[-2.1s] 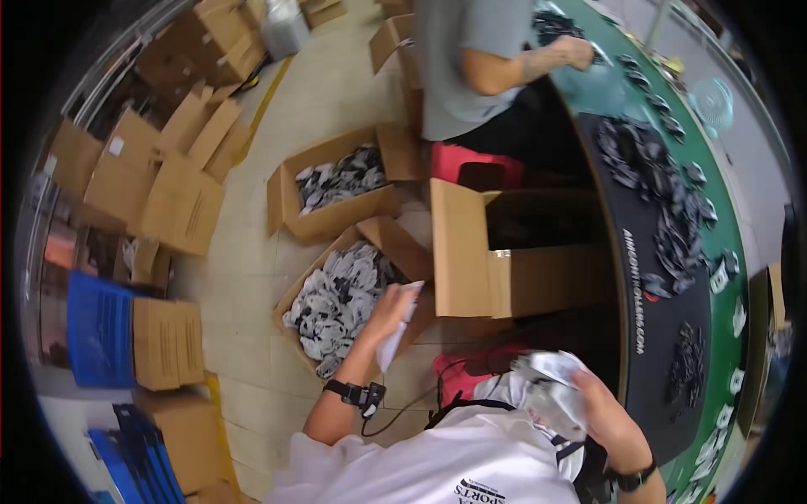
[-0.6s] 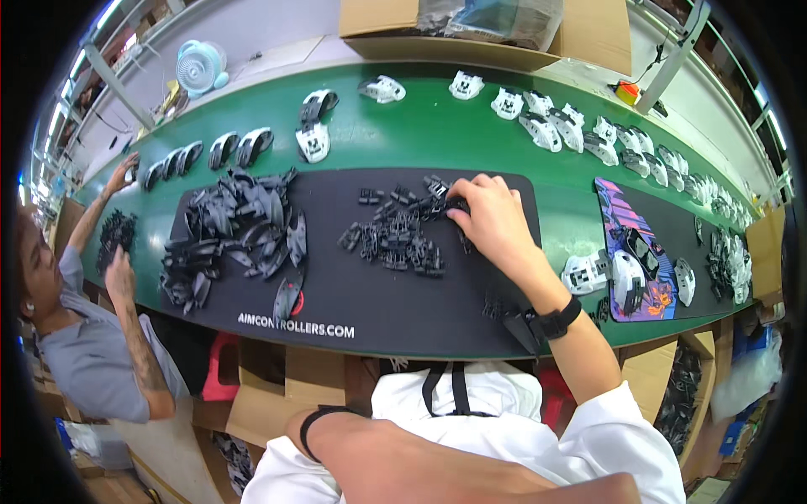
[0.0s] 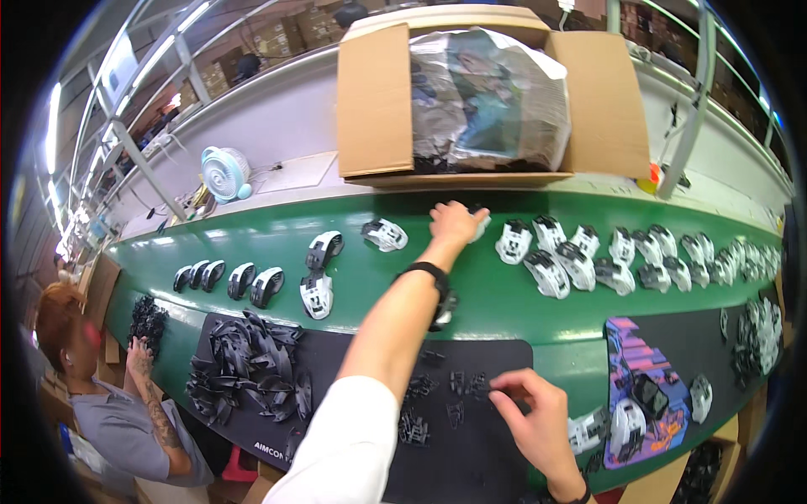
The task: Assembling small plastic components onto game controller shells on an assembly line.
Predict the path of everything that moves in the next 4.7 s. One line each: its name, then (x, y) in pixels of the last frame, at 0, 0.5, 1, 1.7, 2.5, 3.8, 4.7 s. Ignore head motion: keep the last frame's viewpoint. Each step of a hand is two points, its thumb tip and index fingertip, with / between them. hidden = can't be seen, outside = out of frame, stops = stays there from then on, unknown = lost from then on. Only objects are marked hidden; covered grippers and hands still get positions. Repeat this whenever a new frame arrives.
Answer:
white and black plastic shell: (385, 234) (385, 234) (388, 231) (418, 448) (393, 447) (456, 444) (437, 472)
white and black plastic shell: (477, 227) (446, 261) (434, 275) stops
small black plastic clip: hidden (503, 386) (519, 389) (438, 445) (401, 441) (458, 435) hidden
curved black side panel: hidden hidden hidden hidden hidden (702, 445) (458, 472)
left hand: (481, 213)/(448, 207) (466, 262)/(439, 244) (374, 241)/(367, 205) (422, 442)/(420, 391) (388, 443)/(369, 381) (445, 443)/(450, 379) (449, 502)/(464, 420)
right hand: (494, 395)/(495, 386) (498, 385)/(498, 371) (521, 380)/(519, 363) (448, 444)/(440, 419) (588, 415)/(580, 400) (697, 473)/(706, 453) (471, 465)/(455, 454)

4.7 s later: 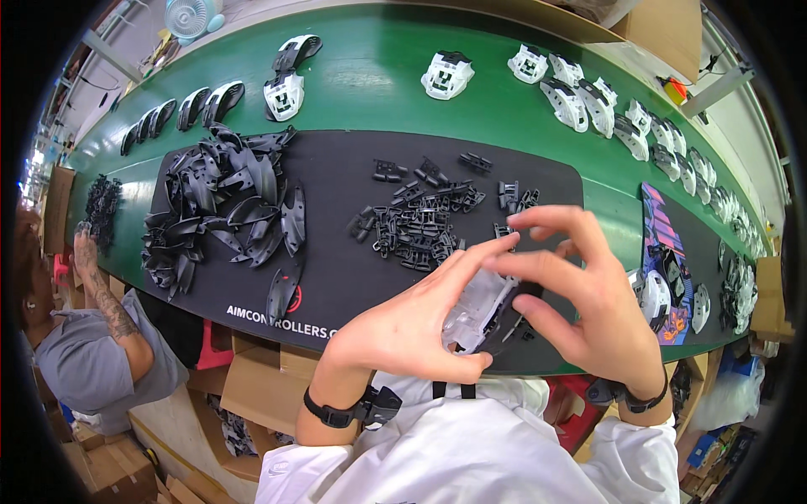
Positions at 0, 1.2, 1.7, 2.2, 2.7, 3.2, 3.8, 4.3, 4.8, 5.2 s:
white and black plastic shell: (479, 309) (457, 285) (377, 96) (374, 83) stops
white and black plastic shell: (446, 74) (446, 74) (446, 74) (466, 76) (494, 127) (507, 212) (493, 208) (493, 228) (511, 220) (510, 228)
small black plastic clip: hidden hidden hidden (498, 174) (579, 192) (541, 227) (504, 224) (485, 238) (485, 220) (482, 223)
curved black side panel: (504, 310) (469, 322) (393, 100) hidden hidden hidden hidden hidden hidden hidden
left hand: (487, 358)/(504, 237) (482, 337)/(432, 232) (387, 102)/(340, 58) (465, 71)/(436, 61) (505, 138)/(489, 98) (503, 245)/(473, 163) (496, 248)/(462, 170) (480, 245)/(459, 177) (491, 213)/(485, 171) (491, 236)/(485, 187)
right hand: (524, 300)/(510, 279) (492, 332)/(503, 312) (507, 185)/(510, 155) (511, 179)/(507, 164) (584, 216)/(594, 198) (554, 239)/(558, 207) (523, 242)/(535, 238) (611, 281)/(623, 251) (624, 413)/(624, 411) (654, 420)/(649, 425)

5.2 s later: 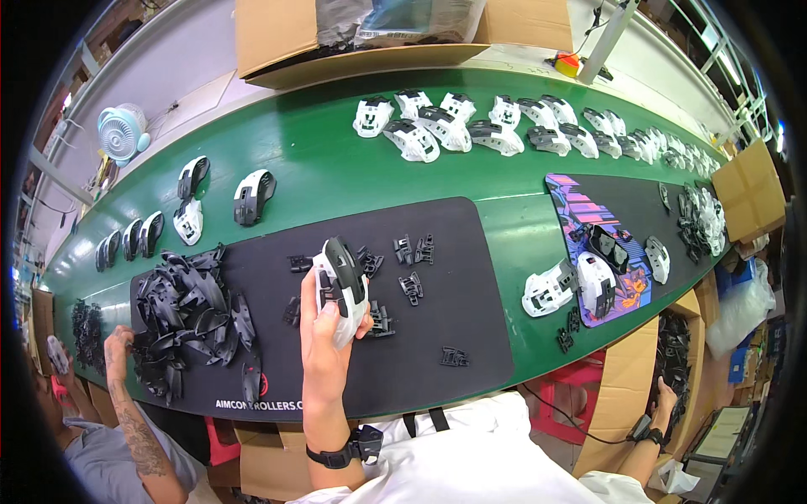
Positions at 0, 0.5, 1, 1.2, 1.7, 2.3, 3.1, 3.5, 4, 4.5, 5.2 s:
white and black plastic shell: (342, 289) (379, 296) (346, 322) (341, 304) (343, 305) (372, 323) (382, 350) (361, 352) (363, 332) (374, 335) (318, 203)
small black plastic clip: (328, 290) (366, 293) (356, 321) (345, 306) hidden hidden hidden hidden hidden hidden hidden
curved black side panel: hidden (591, 315) (426, 275) (388, 277) (362, 303) (402, 332) (416, 401) (381, 388) (378, 352) (394, 357) hidden
left hand: (328, 300)/(331, 258) (360, 305)/(371, 271) (327, 328)/(346, 276) (330, 321)/(316, 262) (384, 330)/(320, 262) (411, 366)/(379, 274) (410, 386)/(339, 287) (387, 403)/(326, 310) (374, 353)/(321, 294) (401, 360)/(343, 298) (342, 148)/(313, 138)
right hand: (662, 380)/(659, 387) (613, 312)/(617, 296) (452, 295)/(446, 265) (421, 314)/(421, 285) (391, 345)/(392, 316) (408, 326)/(389, 300) (443, 369)/(420, 346) (419, 372)/(392, 357) (408, 347)/(390, 337) (406, 358)/(388, 343) (428, 243)/(426, 233)

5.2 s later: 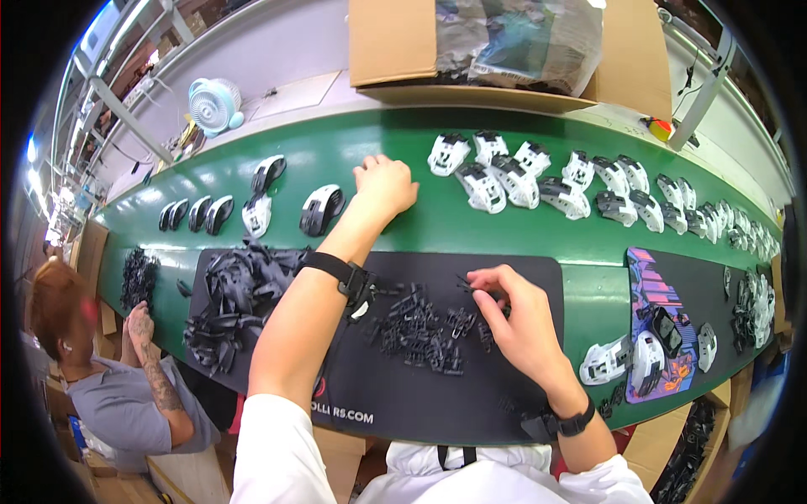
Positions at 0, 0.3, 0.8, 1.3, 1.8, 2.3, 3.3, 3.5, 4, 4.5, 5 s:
white and black plastic shell: (377, 244) (372, 208) stops
white and black plastic shell: (448, 154) (452, 151) (455, 253) (459, 360) (467, 343) (489, 356) (477, 365) (466, 376) (444, 384) (453, 389) (464, 382)
small black plastic clip: (468, 285) (520, 288) (535, 316) (474, 369) (477, 356) (479, 346) (475, 362) (467, 372) (458, 395) (458, 390) (463, 395)
curved black side panel: hidden hidden hidden hidden hidden hidden (742, 367) (553, 391) (516, 411) (522, 386) (526, 362)
left hand: (416, 180)/(390, 165) (450, 147)/(426, 149) (464, 278)/(441, 215) (481, 383)/(465, 324) (461, 372)/(463, 330) (446, 353)/(460, 327) (464, 361)/(478, 335) (448, 374)/(465, 344) (423, 392)/(454, 360) (438, 402)/(464, 351) (422, 367)/(474, 359)
right hand: (478, 298)/(478, 289) (520, 299)/(523, 283) (538, 319)/(541, 294) (486, 368)/(493, 344) (474, 363)/(480, 348) (689, 446)/(690, 450) (740, 417)/(746, 400) (569, 385)/(566, 367) (526, 391)/(517, 383) (476, 439)/(471, 368) (494, 389)/(473, 378)

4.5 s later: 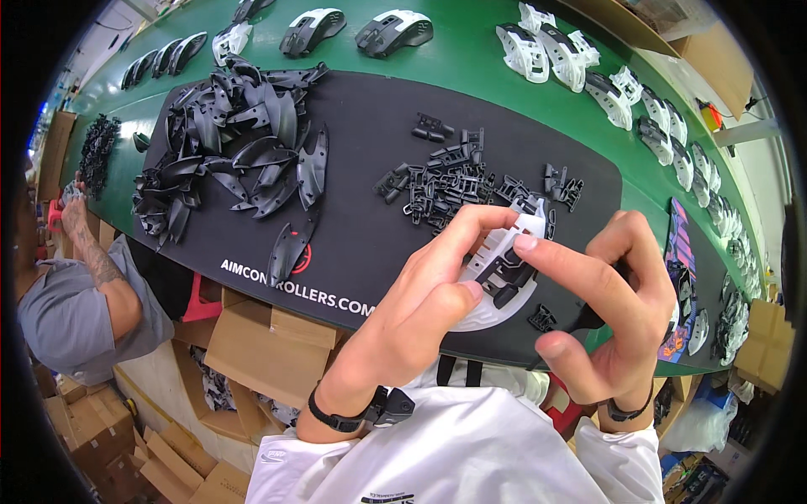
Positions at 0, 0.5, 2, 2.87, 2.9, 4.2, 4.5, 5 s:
white and black plastic shell: (501, 271) (511, 265) (525, 272) (508, 290) (508, 290) (519, 284) (510, 270) (495, 260)
small black plastic clip: (508, 275) (505, 285) hidden (541, 298) (541, 298) (535, 318) (526, 291) (508, 276)
curved black side panel: (595, 288) (601, 256) hidden (653, 289) (643, 301) (613, 316) (616, 285) (614, 252)
left hand: (473, 288)/(508, 222) (476, 222)/(511, 238) (505, 332)/(528, 281) (493, 323)/(513, 277) (495, 324)/(513, 277) (496, 316)/(525, 282) (503, 286)/(507, 270) (499, 258)/(491, 265)
right hand: (533, 358)/(539, 242) (539, 286)/(531, 260) (569, 304)/(573, 288) (597, 287)/(591, 250) (584, 296)/(580, 260) (559, 313)/(556, 293) (619, 234)/(593, 205) (625, 262)/(617, 229)

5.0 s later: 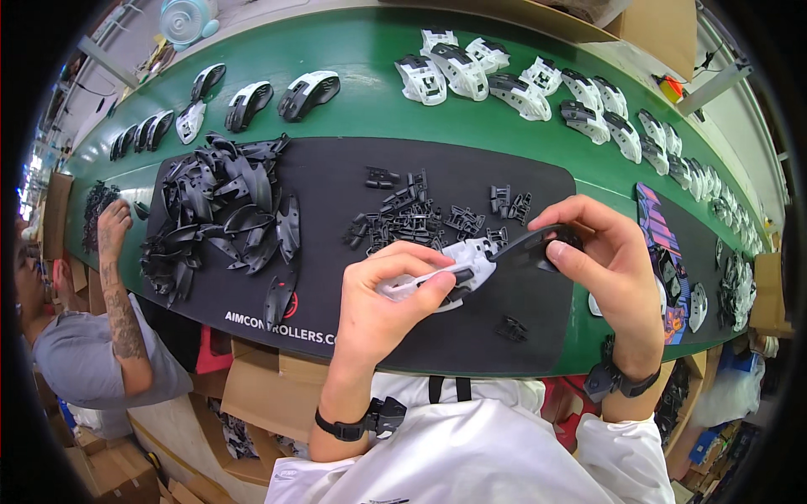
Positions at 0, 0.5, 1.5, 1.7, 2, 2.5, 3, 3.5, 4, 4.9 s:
white and black plastic shell: (448, 273) (456, 282) (463, 250) (457, 262) (452, 279) (453, 270) (344, 43) (356, 49) stops
white and black plastic shell: (421, 79) (421, 79) (421, 79) (421, 79) (421, 79) (421, 79) (421, 79) (408, 95) (429, 112) (436, 52)
white and black plastic shell: (460, 72) (460, 72) (460, 72) (460, 72) (460, 72) (460, 72) (460, 72) (502, 97) (520, 106) (499, 50)
white and black plastic shell: (520, 97) (520, 97) (520, 97) (520, 97) (520, 97) (520, 97) (520, 97) (541, 130) (562, 143) (533, 99)
small black plastic clip: (456, 285) (470, 296) hidden hidden hidden hidden hidden hidden hidden hidden
curved black side panel: (540, 243) (513, 252) (484, 272) (462, 307) (478, 309) (452, 310) hidden hidden hidden hidden
left hand: (444, 271)/(441, 279) (452, 293)/(444, 290) (456, 306)/(453, 266) (461, 319)/(457, 271) (454, 326)/(444, 257) (452, 315)/(403, 214) (366, 62)/(342, 28) (495, 124)/(458, 77) (511, 133)/(461, 85) (504, 74)/(467, 49)
right hand: (553, 250)/(538, 223) (540, 255)/(540, 232) (521, 257)/(554, 190) (505, 275)/(504, 259) (505, 285)/(499, 259) (493, 311)/(487, 289) (505, 107)/(520, 39) (526, 146)/(532, 108) (547, 163)/(550, 120) (520, 123)/(529, 86)

